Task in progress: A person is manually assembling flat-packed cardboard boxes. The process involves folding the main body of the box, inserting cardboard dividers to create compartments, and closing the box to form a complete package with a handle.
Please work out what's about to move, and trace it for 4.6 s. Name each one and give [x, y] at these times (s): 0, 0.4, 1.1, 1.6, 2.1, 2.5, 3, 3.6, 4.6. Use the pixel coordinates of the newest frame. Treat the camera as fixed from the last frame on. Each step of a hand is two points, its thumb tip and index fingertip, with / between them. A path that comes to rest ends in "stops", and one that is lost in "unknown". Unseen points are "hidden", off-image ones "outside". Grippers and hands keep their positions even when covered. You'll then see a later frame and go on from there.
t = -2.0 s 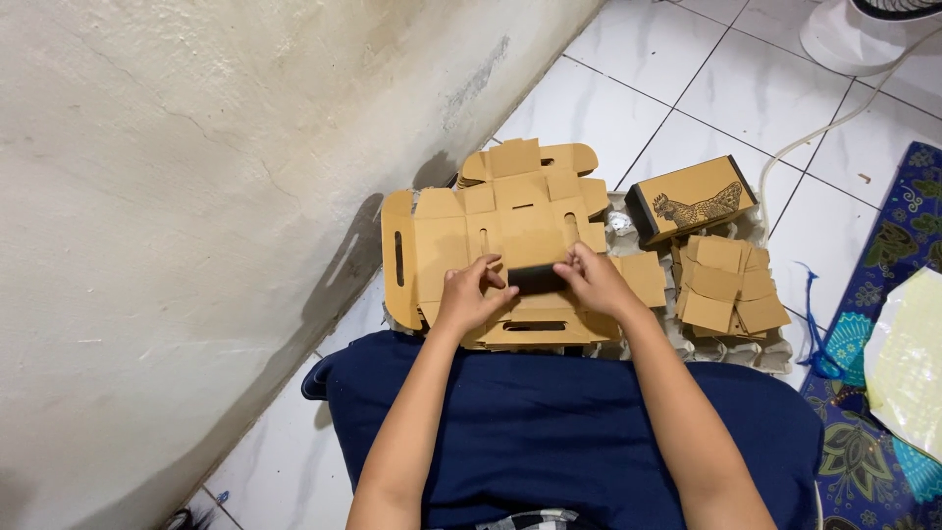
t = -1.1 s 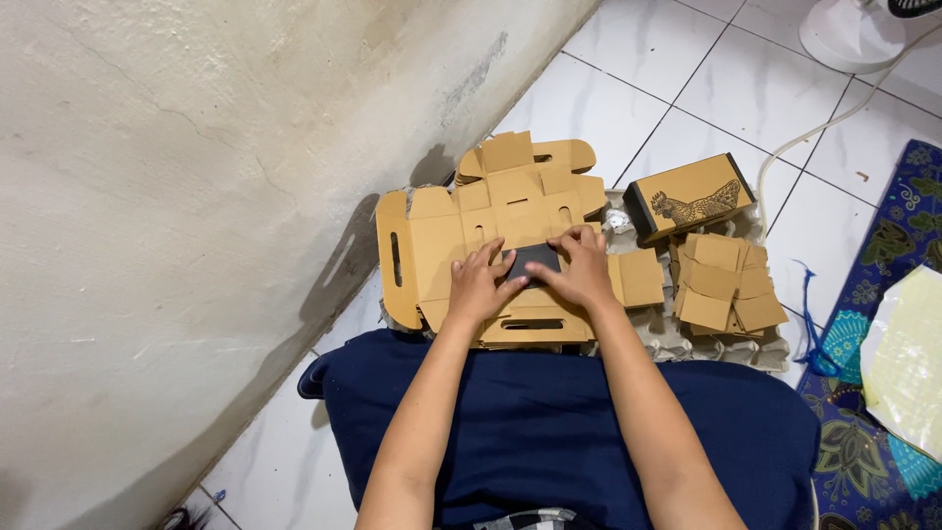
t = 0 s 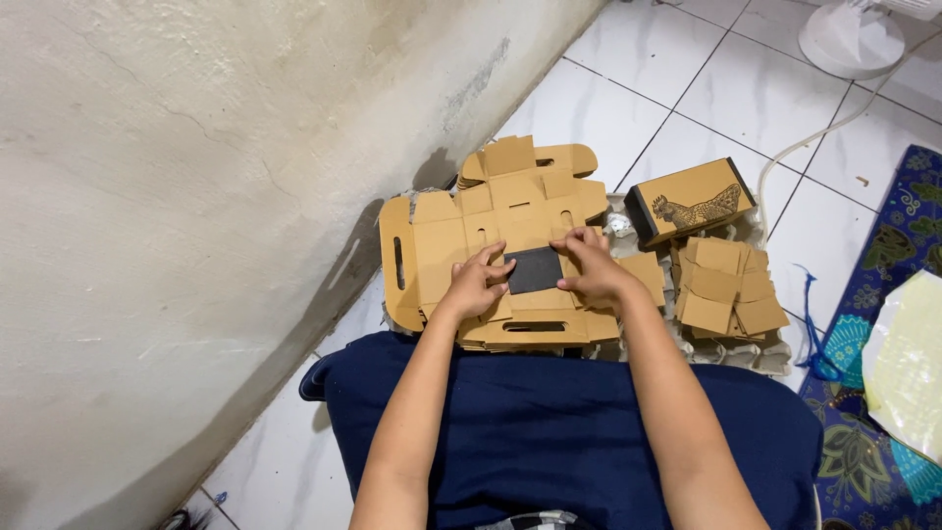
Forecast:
unfolded brown cardboard box blank with handle slots: [487, 244] [485, 245] [485, 244] [484, 244] [484, 245] [484, 245] [572, 160] [571, 202] [561, 239]
left hand: [507, 289]/[519, 264] [513, 291]/[515, 260] [520, 301]/[512, 284] [510, 304]/[520, 292] [510, 302]/[521, 291] [519, 298]/[521, 286] [488, 243]/[496, 223] [505, 241]/[501, 238] [493, 268]/[504, 263]
right hand: [556, 289]/[553, 251] [546, 291]/[550, 250] [595, 219]/[564, 235] [548, 297]/[554, 275] [548, 262]/[572, 228] [557, 230]/[570, 232] [651, 208]/[657, 200] [522, 280]/[539, 272] [585, 292]/[579, 286]

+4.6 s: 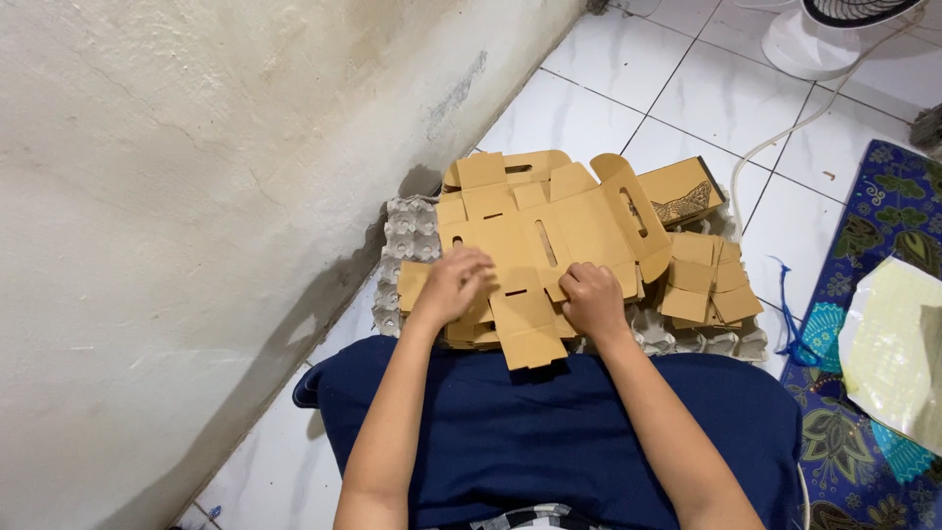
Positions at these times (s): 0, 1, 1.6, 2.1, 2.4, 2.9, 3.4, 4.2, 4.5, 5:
left hand: [482, 274]/[492, 269] [479, 272]/[492, 264] [509, 317]/[496, 289] [499, 330]/[499, 296] [503, 331]/[498, 300] [509, 311]/[499, 306] [487, 265]/[476, 254] [512, 295]/[488, 262] [505, 296]/[487, 260] [488, 303]/[474, 250]
right hand: [574, 294]/[567, 289] [535, 292]/[544, 296] [513, 320]/[528, 295] [542, 319]/[536, 285] [555, 301]/[560, 294] [549, 336]/[548, 281] [530, 272]/[534, 275] [499, 299]/[516, 261] [507, 302]/[514, 262] [535, 293]/[519, 259]

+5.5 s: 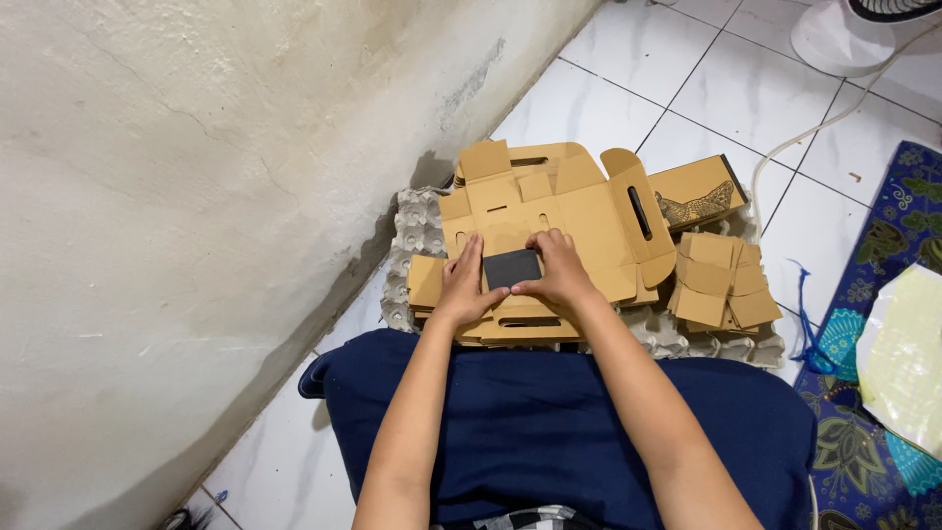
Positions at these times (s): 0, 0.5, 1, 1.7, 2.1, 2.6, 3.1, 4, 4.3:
left hand: [512, 291]/[480, 234] [495, 292]/[477, 233] [511, 290]/[484, 240] [493, 268]/[496, 282] [506, 290]/[500, 288] [489, 271]/[487, 254] [472, 291]/[473, 273] [471, 290]/[469, 271] [469, 297]/[469, 274]
right hand: [515, 295]/[528, 248] [538, 287]/[536, 242] [524, 247]/[532, 260] [539, 255]/[542, 283] [526, 298]/[534, 286] [530, 304]/[529, 284] [531, 305]/[529, 283] [471, 298]/[483, 276] [477, 295]/[482, 275]

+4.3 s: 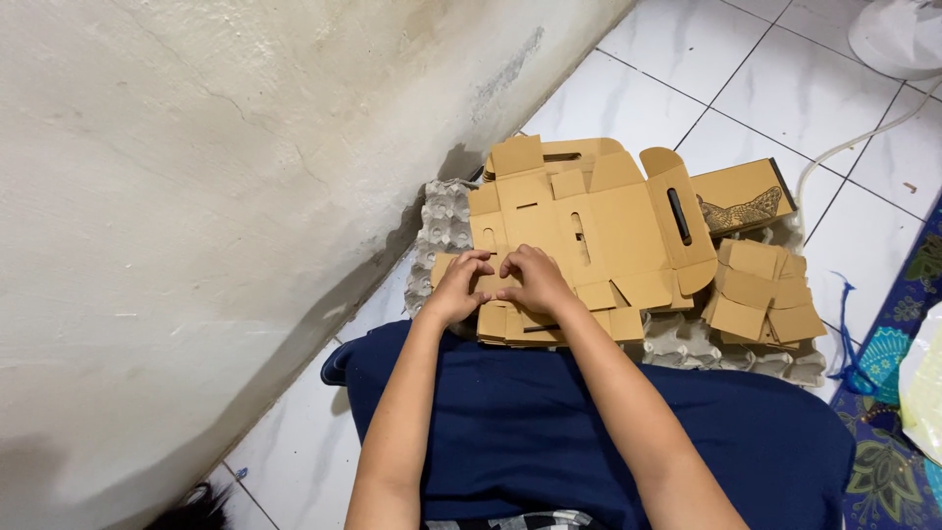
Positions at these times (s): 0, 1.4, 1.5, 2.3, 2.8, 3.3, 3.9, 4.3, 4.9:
unfolded brown cardboard box blank with handle slots: [581, 238] [585, 243] [584, 243] [586, 242] [583, 240] [566, 216] [548, 183] [556, 204] [553, 203]
left hand: [490, 299]/[492, 276] [484, 231]/[466, 205] [481, 228]/[463, 206] [475, 234]/[457, 217] [491, 221]/[481, 207] [458, 205]/[455, 207] [512, 258]/[486, 249] [498, 269]/[471, 273] [516, 244]/[512, 234]
right hand: [498, 297]/[504, 277] [501, 240]/[486, 217] [494, 252]/[482, 227] [508, 247]/[513, 219] [592, 204]/[594, 187] [660, 250]/[681, 256] [617, 247]/[665, 223] [627, 251]/[660, 215] [610, 264]/[623, 245]

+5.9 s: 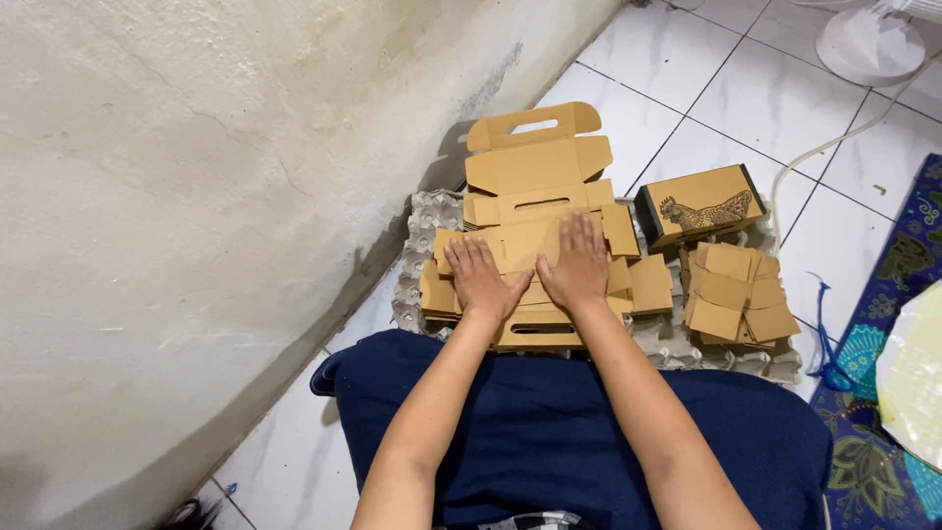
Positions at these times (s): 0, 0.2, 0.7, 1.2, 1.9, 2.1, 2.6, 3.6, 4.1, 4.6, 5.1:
unfolded brown cardboard box blank with handle slots: [542, 205] [543, 208] [539, 213] [539, 218] [538, 220] [537, 220] [535, 222] [538, 233] [537, 232] [533, 234] [539, 227]
left hand: [531, 274]/[480, 244] [529, 277]/[478, 246] [542, 249]/[540, 222] [512, 242]/[464, 215] [513, 243]/[477, 209] [511, 243]/[490, 208] [513, 251]/[512, 225] [516, 254]/[509, 230] [528, 251]/[515, 238] [638, 346]/[589, 273] [560, 296]/[580, 285]
right hand: [539, 256]/[563, 223] [540, 260]/[573, 225] [546, 228]/[555, 203] [563, 228]/[611, 206] [573, 232]/[581, 202] [571, 234]/[573, 204] [551, 245]/[561, 217] [551, 241]/[563, 226] [595, 200]/[597, 210] [631, 260]/[624, 248] [629, 247]/[620, 200]

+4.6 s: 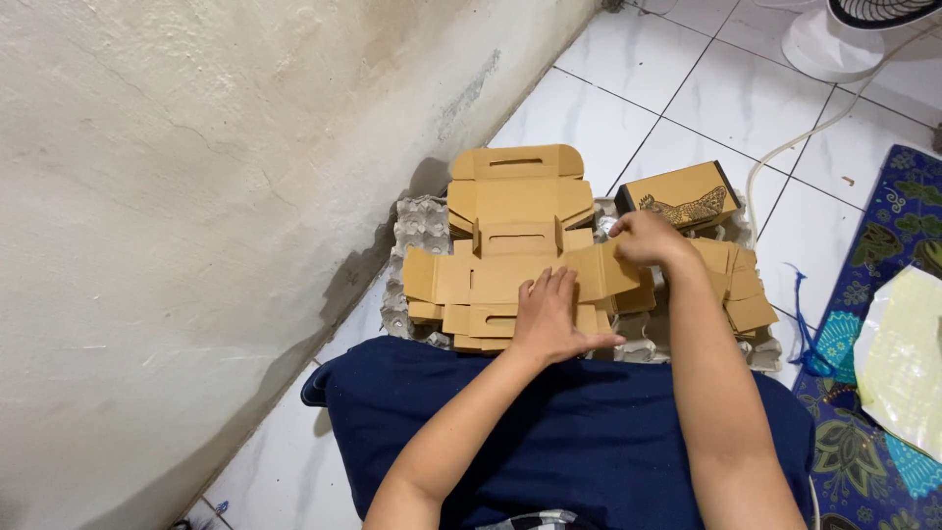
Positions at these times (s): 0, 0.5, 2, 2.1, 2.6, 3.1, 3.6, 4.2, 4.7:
unfolded brown cardboard box blank with handle slots: [518, 237] [523, 230] [514, 247] [515, 246] [509, 241] [508, 242] [497, 237] [475, 244] [474, 247]
left hand: [624, 342]/[574, 273] [546, 297]/[566, 285] [431, 303]/[445, 264] [477, 292]/[495, 260] [534, 271]/[528, 262] [533, 272]/[531, 259] [520, 282]/[518, 266] [551, 288]/[535, 261] [551, 280]/[532, 278]
right hand: [615, 258]/[607, 247] [612, 246]/[600, 201] [566, 292]/[566, 285] [565, 287]/[564, 278] [537, 282]/[559, 267] [547, 281]/[564, 251] [611, 275]/[598, 243] [565, 286]/[571, 269] [561, 271]/[578, 258]

